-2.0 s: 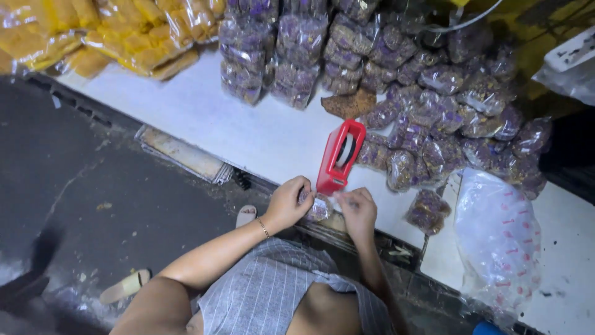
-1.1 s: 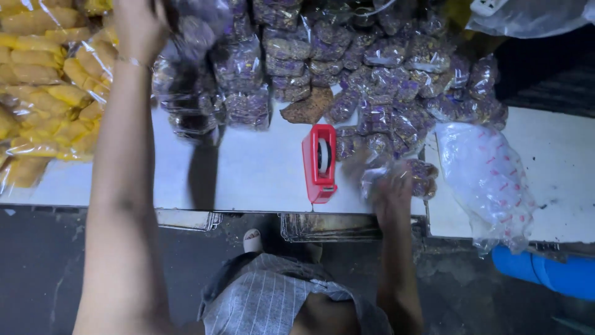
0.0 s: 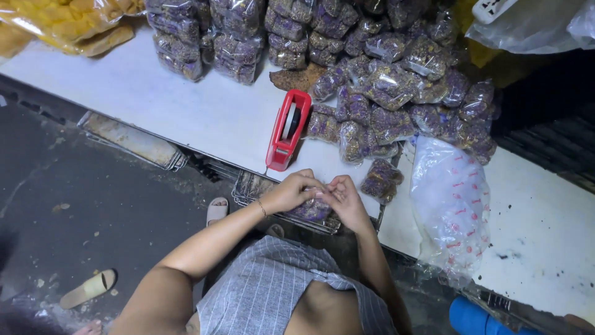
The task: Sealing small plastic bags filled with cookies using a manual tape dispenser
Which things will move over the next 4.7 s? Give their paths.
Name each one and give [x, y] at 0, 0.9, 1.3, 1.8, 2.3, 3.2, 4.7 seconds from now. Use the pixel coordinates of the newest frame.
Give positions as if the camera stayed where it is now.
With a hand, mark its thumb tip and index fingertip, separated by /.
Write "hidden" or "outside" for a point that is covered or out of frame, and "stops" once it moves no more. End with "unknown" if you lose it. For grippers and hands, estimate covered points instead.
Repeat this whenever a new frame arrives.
clear bag of purple cookies: [311, 208] [278, 193] [270, 174] [253, 163] [348, 119] stops
clear bag of purple cookies: [173, 7] [173, 7] [173, 7] outside [255, 143] [312, 204] [251, 163]
left hand: [322, 193]/[324, 191] [270, 177]/[265, 177] [256, 152]/[252, 152] [184, 9]/[172, 1] [252, 108]/[247, 111] [321, 193]/[322, 183] [246, 137]/[250, 128]
right hand: [329, 188]/[333, 183] [280, 142]/[285, 142] [271, 162]/[274, 162] [235, 145]/[255, 128] [246, 139]/[264, 122] [324, 191]/[327, 185] [249, 150]/[255, 138]

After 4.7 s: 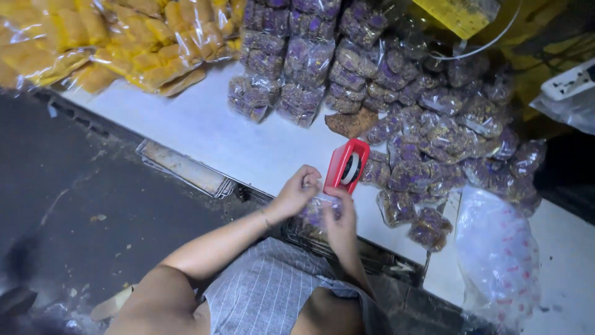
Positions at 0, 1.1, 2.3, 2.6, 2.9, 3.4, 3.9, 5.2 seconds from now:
clear bag of purple cookies: [318, 210] [358, 128] stops
clear bag of purple cookies: [252, 97] [333, 235] [368, 245] [335, 237] [328, 229] [321, 201] [397, 121] hidden
clear bag of purple cookies: hidden hidden hidden hidden hidden [318, 1] hidden [373, 241]
left hand: [320, 189]/[323, 180] [360, 215]/[359, 216] [374, 233]/[370, 231] [333, 228]/[329, 219] [325, 219]/[322, 211] [325, 173]/[323, 168] unknown
right hand: [325, 204]/[330, 192] [348, 225]/[351, 223] [381, 231]/[386, 246] [347, 191]/[346, 189] [341, 215]/[346, 216] [319, 206]/[336, 191] [333, 191]/[338, 179] [381, 241]/[381, 237]

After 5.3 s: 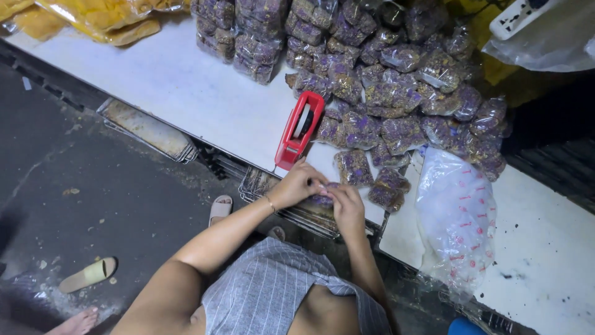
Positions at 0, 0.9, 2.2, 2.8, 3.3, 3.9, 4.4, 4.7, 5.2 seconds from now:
clear bag of purple cookies: [323, 195] [283, 191] [395, 92] stops
clear bag of purple cookies: hidden outside [287, 99] [292, 195] [316, 202] [312, 188] [283, 185] [288, 172] [295, 176]
left hand: [327, 195]/[329, 182] [277, 176]/[267, 178] [282, 75]/[286, 75] [302, 187]/[304, 179] [324, 191]/[327, 181] [312, 179]/[306, 173] [277, 168]/[272, 163] [275, 152]/[277, 148] [253, 43]/[245, 42]
right hand: [332, 192]/[328, 190] [293, 163]/[297, 163] [275, 132]/[309, 114] [306, 180]/[307, 175] [324, 190]/[331, 188] [316, 160]/[326, 155] [292, 165]/[295, 164] [282, 148]/[289, 133] [277, 156]/[300, 142]

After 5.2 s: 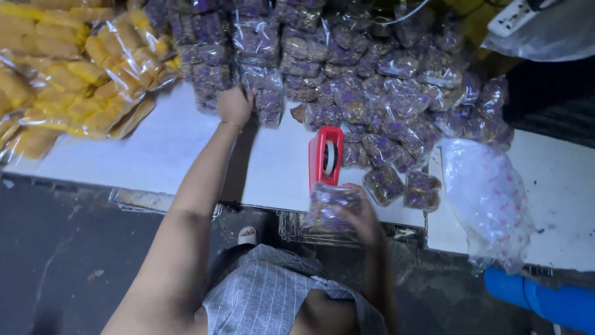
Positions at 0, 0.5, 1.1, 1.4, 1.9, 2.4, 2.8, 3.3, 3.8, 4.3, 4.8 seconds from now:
clear bag of purple cookies: [333, 207] [466, 124] [450, 194] stops
clear bag of purple cookies: [262, 96] [331, 199] [366, 236] [367, 247] [365, 229] [357, 215] [327, 228] [322, 210] [308, 219] [402, 173] [438, 84]
clear bag of purple cookies: hidden hidden hidden hidden hidden hidden hidden hidden hidden [254, 51] [329, 239]
left hand: [253, 93]/[244, 93] [332, 171]/[330, 170] [377, 213]/[376, 212] [382, 238]/[379, 231] [374, 224]/[371, 215] [371, 216]/[364, 217] [328, 224]/[319, 219] [312, 201]/[310, 193] [242, 60]/[222, 50] [228, 32]/[232, 32] [335, 203]/[334, 205]
right hand: [330, 209]/[343, 186] [333, 184]/[344, 172] [373, 230]/[366, 228] [380, 221]/[374, 220] [375, 222]/[379, 217] [370, 205]/[375, 212] [323, 178]/[327, 177] [319, 205]/[321, 198] [306, 223]/[318, 201] [394, 182]/[415, 175] [333, 221]/[332, 218]

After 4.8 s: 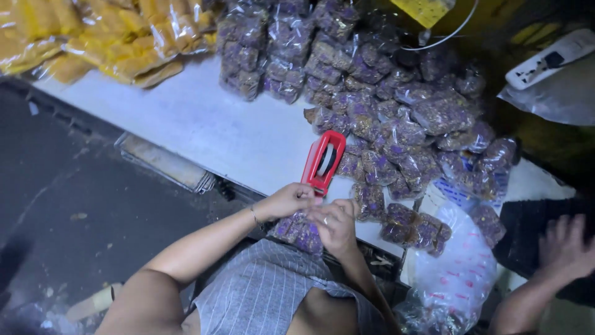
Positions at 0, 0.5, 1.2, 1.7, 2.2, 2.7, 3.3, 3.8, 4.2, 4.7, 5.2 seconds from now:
clear bag of purple cookies: [301, 232] [329, 250] [343, 229] [291, 220] [292, 185] [265, 177] [455, 57] [418, 85] hidden hidden hidden
clear bag of purple cookies: [241, 79] [241, 79] [241, 79] [241, 79] [241, 79] [241, 79] [303, 157] [318, 240] [337, 242] [335, 234] [336, 216]
left hand: [317, 200]/[316, 202] [336, 238]/[336, 235] [350, 227]/[340, 226] [290, 206]/[284, 202] [280, 172]/[286, 172] [275, 126]/[280, 125] [284, 135]/[289, 130] [330, 226]/[327, 226] [345, 241]/[346, 239] [341, 233]/[335, 231] [343, 215]/[333, 215]
right hand: [311, 216]/[311, 213] [340, 222]/[344, 219] [355, 220]/[353, 227] [314, 192]/[319, 192] [288, 179]/[305, 164] [267, 178]/[288, 161] [307, 188]/[326, 165] [327, 227]/[328, 225] [345, 230]/[353, 220] [344, 232]/[344, 231] [352, 213]/[350, 221]

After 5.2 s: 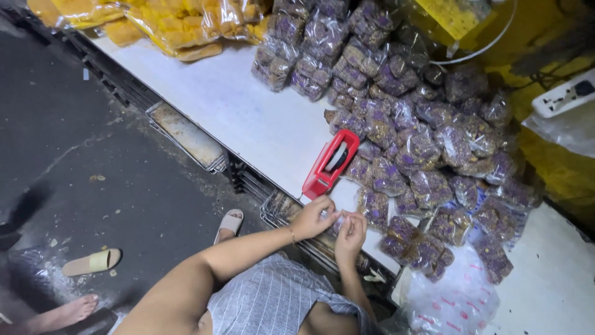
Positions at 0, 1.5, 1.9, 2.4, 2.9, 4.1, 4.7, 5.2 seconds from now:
clear bag of purple cookies: [335, 221] [438, 126] [463, 143] stops
clear bag of purple cookies: [273, 65] [280, 71] [305, 177] [313, 223] [320, 263] [324, 224] [294, 192] [271, 180]
left hand: [340, 214]/[330, 213] [274, 58]/[265, 55] [301, 153]/[303, 157] [322, 180]/[330, 190] [335, 253]/[327, 244] [328, 210]/[322, 200] [291, 171]/[291, 166] [291, 142]/[294, 147]
right hand: [349, 215]/[346, 223] [360, 154]/[378, 146] [295, 174]/[315, 162] [331, 222]/[324, 211] [338, 237]/[336, 232] [337, 196]/[344, 193] [309, 189]/[312, 191] [276, 173]/[291, 161]

